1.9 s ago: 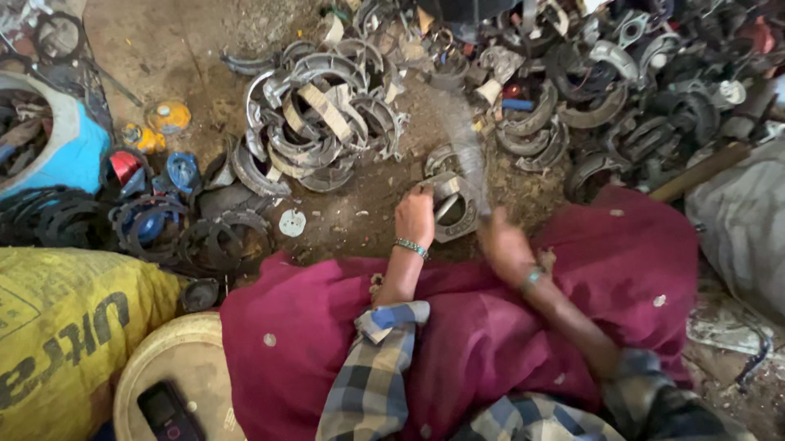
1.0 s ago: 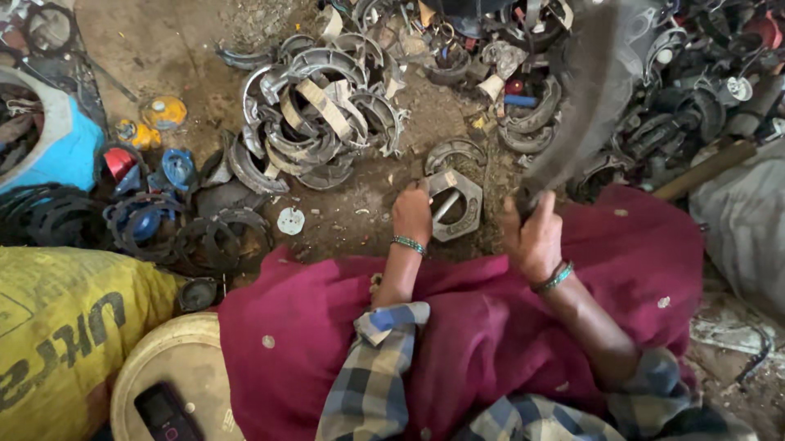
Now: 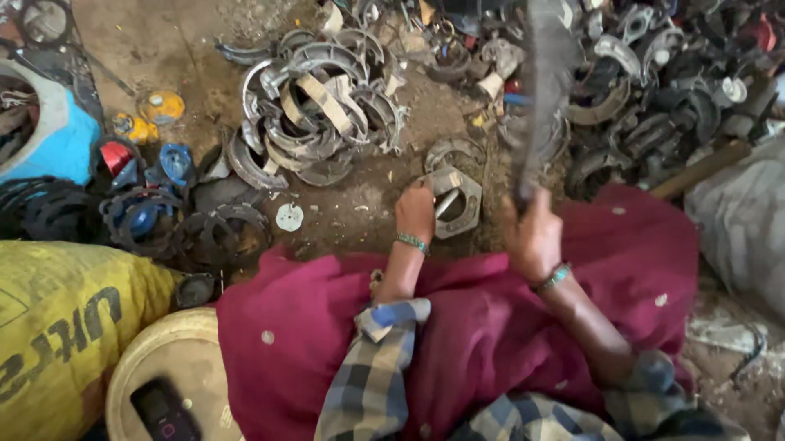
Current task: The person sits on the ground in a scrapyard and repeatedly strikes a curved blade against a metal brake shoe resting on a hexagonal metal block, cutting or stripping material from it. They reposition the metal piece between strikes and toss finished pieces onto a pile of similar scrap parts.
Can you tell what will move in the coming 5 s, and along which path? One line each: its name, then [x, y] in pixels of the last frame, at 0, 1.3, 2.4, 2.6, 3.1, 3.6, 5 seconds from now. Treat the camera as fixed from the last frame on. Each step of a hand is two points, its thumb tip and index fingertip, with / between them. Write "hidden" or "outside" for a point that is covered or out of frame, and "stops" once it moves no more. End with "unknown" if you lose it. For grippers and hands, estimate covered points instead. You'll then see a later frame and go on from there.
long curved metal blade: [545, 104] [493, 136] [463, 150] [477, 133] [472, 149] [466, 172] [470, 172]
curved metal brake shoe with pale lining: [437, 184] [437, 187] [434, 184] [435, 185] [434, 184] [432, 184] [431, 160]
left hand: [428, 194]/[429, 190] [423, 197]/[427, 190] [420, 187]/[422, 189] [420, 194]/[421, 199] [423, 191]/[423, 196] [423, 196]/[421, 196] [437, 174]/[420, 163]
right hand: [500, 210]/[516, 202] [493, 217]/[513, 211] [482, 225]/[500, 215] [482, 219]/[503, 201] [488, 218]/[502, 210] [484, 224]/[498, 211] [462, 222]/[473, 217]

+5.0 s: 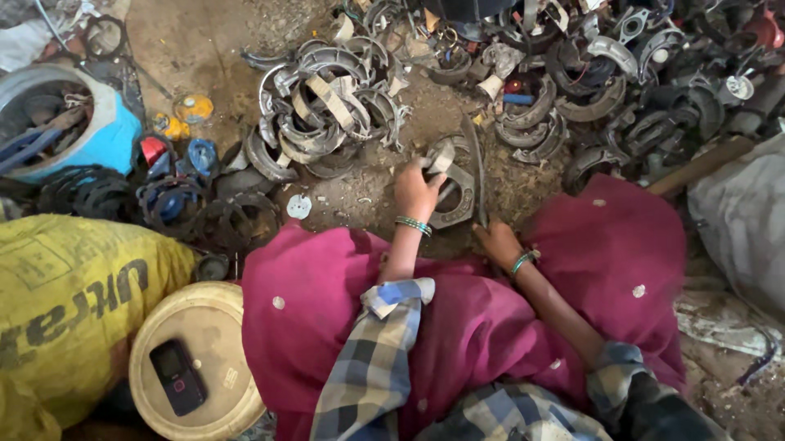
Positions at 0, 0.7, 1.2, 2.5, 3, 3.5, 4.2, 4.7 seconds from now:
long curved metal blade: [478, 174] [478, 179] [482, 182] [468, 177] [458, 166] [493, 140] [472, 155] [468, 166]
curved metal brake shoe with pale lining: [439, 160] [418, 175] [414, 174] [426, 171] [431, 176] [436, 173] [436, 177] [437, 180]
left hand: [445, 174]/[428, 164] [413, 164]/[411, 167] [413, 173]/[402, 164] [421, 168]/[420, 165] [433, 171]/[432, 164] [436, 170]/[435, 166] stops
right hand: [469, 222]/[482, 218] [466, 228]/[479, 225] [471, 236]/[483, 232] [478, 238]/[490, 220] [485, 237]/[497, 218] [493, 222]/[511, 216] [494, 234]/[509, 211] [492, 227]/[512, 209]

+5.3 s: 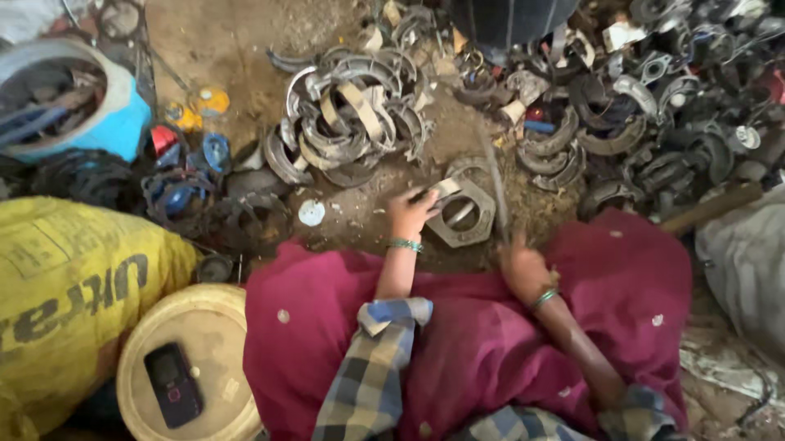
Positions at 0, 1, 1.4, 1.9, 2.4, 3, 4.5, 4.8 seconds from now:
long curved metal blade: [497, 186] [473, 177] [666, 230] [649, 179] [584, 153] [655, 203] [517, 151] [497, 167]
right hand: [501, 247]/[518, 228] [491, 245]/[508, 237] [517, 231]/[526, 222] [512, 228]/[525, 225] [508, 230]/[520, 226] [512, 231]/[524, 223] [499, 238]/[515, 232] [489, 244]/[505, 228]

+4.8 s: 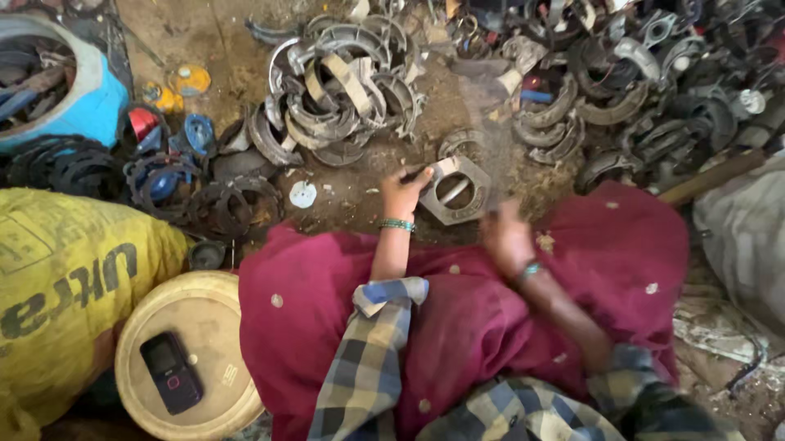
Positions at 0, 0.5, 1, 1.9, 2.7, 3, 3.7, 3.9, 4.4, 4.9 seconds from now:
long curved metal blade: [493, 141] [544, 138] [604, 169] [534, 104] [497, 134] [508, 110] [658, 217] [462, 168] [458, 165] [506, 132]
right hand: [486, 220]/[502, 203] [487, 215]/[500, 209] [497, 207]/[511, 203] [493, 209]/[512, 201] [485, 216]/[501, 208] [490, 212]/[507, 203] [503, 207]/[508, 202] [480, 227]/[491, 211] [483, 219]/[498, 211] [482, 218]/[500, 202]

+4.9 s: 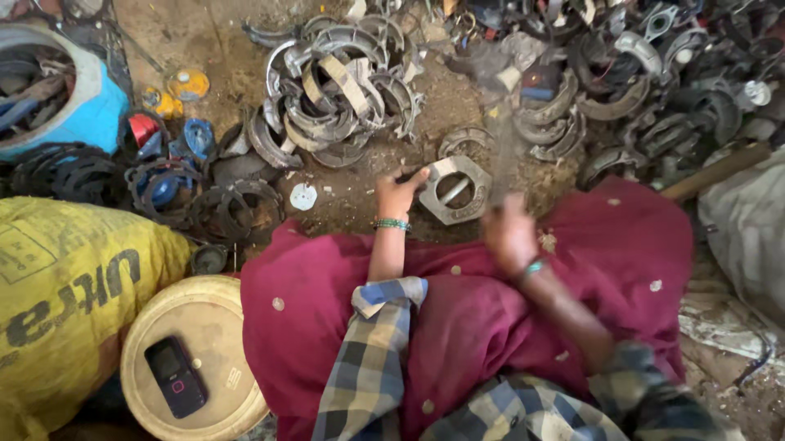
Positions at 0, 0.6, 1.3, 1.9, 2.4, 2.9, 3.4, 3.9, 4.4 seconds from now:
long curved metal blade: [507, 129] [458, 158] [478, 148] [468, 160] [478, 170] [470, 182] [467, 188] stops
curved metal brake shoe with pale lining: [432, 170] [431, 171] [430, 171] [427, 173] [415, 178] [411, 186] [409, 195] [418, 191] [410, 188]
left hand: [428, 168]/[425, 168] [426, 168]/[421, 167] [423, 167]/[415, 168] [424, 167]/[418, 171] [417, 179]/[409, 167] [418, 191]/[395, 166] [414, 193]/[393, 174] [404, 183]/[407, 186] [397, 173]/[397, 187]
right hand: [484, 216]/[502, 200] [483, 217]/[499, 211] [486, 216]/[506, 200] [477, 223]/[493, 214] [474, 230]/[480, 232] [459, 245]/[466, 246] [457, 258]/[468, 254] [457, 260]/[467, 258] [456, 253]/[466, 249]

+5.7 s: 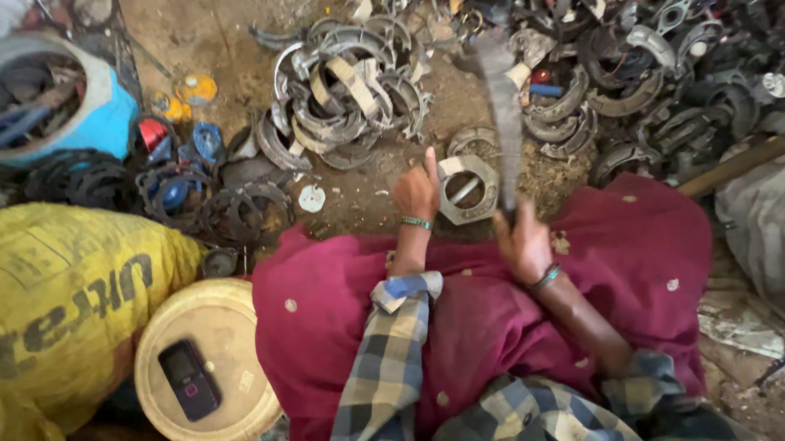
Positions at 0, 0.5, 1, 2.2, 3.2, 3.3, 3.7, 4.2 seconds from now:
long curved metal blade: [510, 132] [496, 134] [473, 149] [570, 114] [539, 108] [662, 206] [499, 130] [514, 126]
right hand: [498, 216]/[514, 200] [494, 217]/[511, 200] [482, 226]/[497, 209] [498, 216]/[516, 205] [492, 217]/[515, 201] [505, 217]/[511, 209] [486, 223]/[502, 208] [493, 216]/[511, 213]

